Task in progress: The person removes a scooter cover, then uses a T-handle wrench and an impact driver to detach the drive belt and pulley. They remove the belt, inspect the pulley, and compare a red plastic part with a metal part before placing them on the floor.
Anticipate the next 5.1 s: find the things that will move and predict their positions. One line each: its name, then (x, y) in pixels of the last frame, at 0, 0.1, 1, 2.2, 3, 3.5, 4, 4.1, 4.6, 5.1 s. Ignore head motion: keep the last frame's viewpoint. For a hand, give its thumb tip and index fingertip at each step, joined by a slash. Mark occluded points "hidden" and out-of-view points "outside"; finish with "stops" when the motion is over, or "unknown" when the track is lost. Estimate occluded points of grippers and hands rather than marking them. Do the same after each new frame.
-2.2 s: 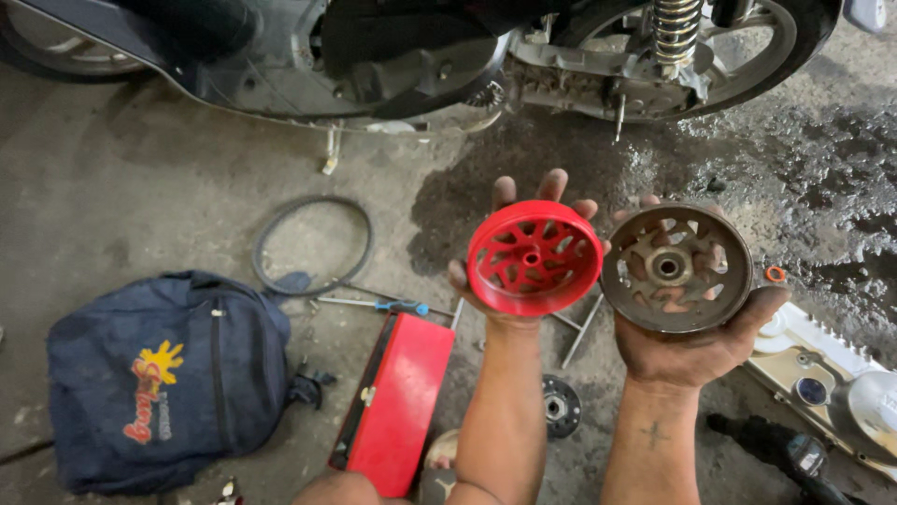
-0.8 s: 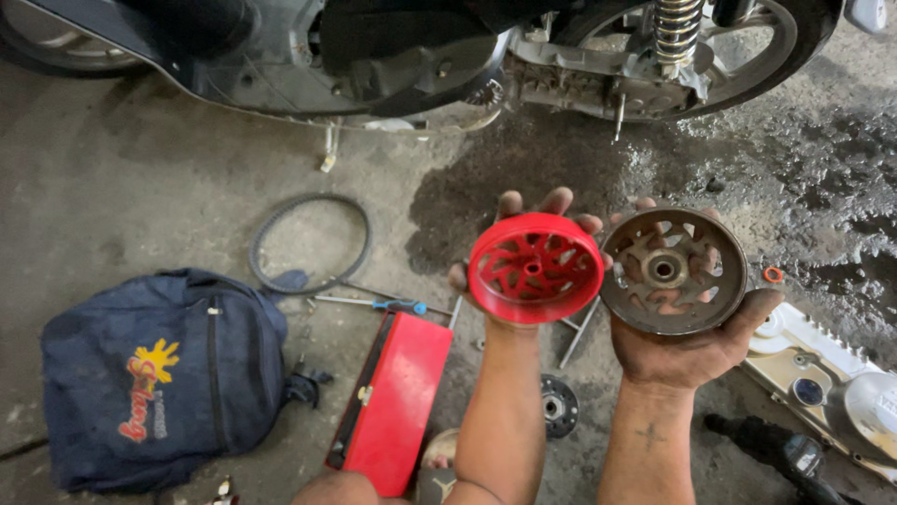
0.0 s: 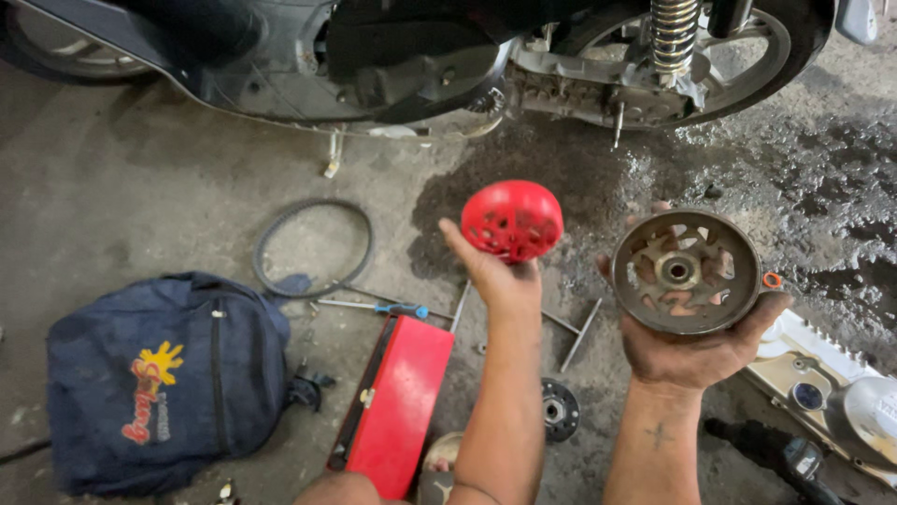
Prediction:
red slotted clutch bell: (512, 222) (510, 211) (535, 214) (582, 236) (676, 254) (733, 264) (711, 256) (690, 259) (672, 274) (659, 275)
dark metal clutch bell: (684, 272) (684, 272) (674, 269) (673, 406) stops
left hand: (445, 231)/(483, 205) (462, 221)/(481, 199) (471, 212)/(500, 195) (546, 218)/(559, 223) (698, 333)/(710, 300) (760, 355)/(792, 324) (669, 266)/(638, 193) (650, 255)/(615, 189) (620, 250)/(597, 198) (615, 242)/(582, 194)
right hand: (800, 298)/(714, 225) (794, 299)/(715, 228) (789, 293)/(700, 220) (688, 297)/(664, 283) (776, 300)/(699, 224) (793, 290)/(704, 221) (847, 277)/(736, 201) (814, 278)/(704, 202) (801, 306)/(684, 205) (776, 296)/(665, 215)

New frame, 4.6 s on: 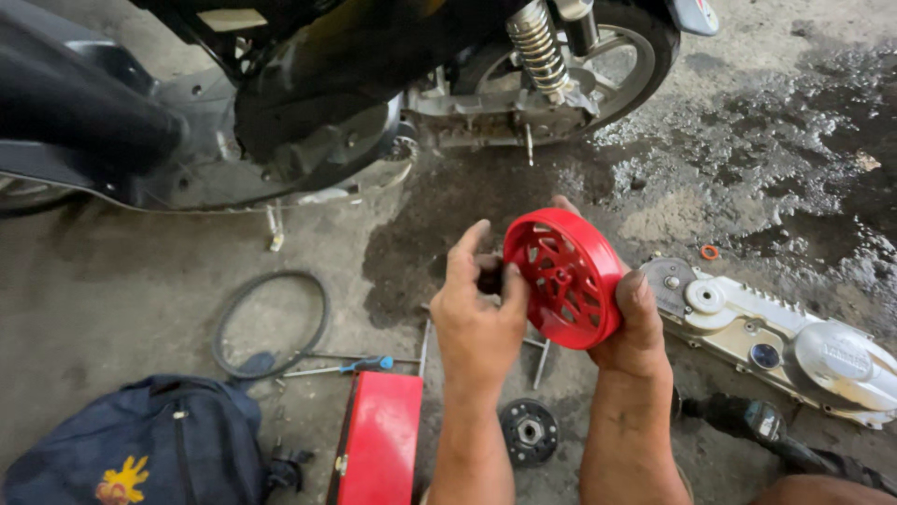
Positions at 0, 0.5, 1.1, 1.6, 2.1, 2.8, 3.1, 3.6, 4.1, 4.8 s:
red slotted clutch bell: (563, 276) (555, 279) (612, 238) (401, 318) (283, 410) (299, 396) (307, 402) (313, 415) stops
left hand: (515, 264)/(481, 222) (508, 258)/(468, 222) (556, 191)/(558, 150) (355, 316)/(350, 285) (262, 419)/(252, 413) (313, 415)/(317, 398) (325, 424)/(326, 409) (395, 345)/(403, 333) (518, 454)/(531, 399) (551, 406)/(559, 374)
right hand: (649, 286)/(563, 210) (636, 279)/(552, 222) (720, 232)/(603, 188) (444, 277)/(429, 292) (414, 313)/(406, 322) (398, 326)/(391, 334) (404, 329)/(398, 337) (430, 354)/(435, 333) (571, 427)/(566, 400) (559, 378)/(556, 354)

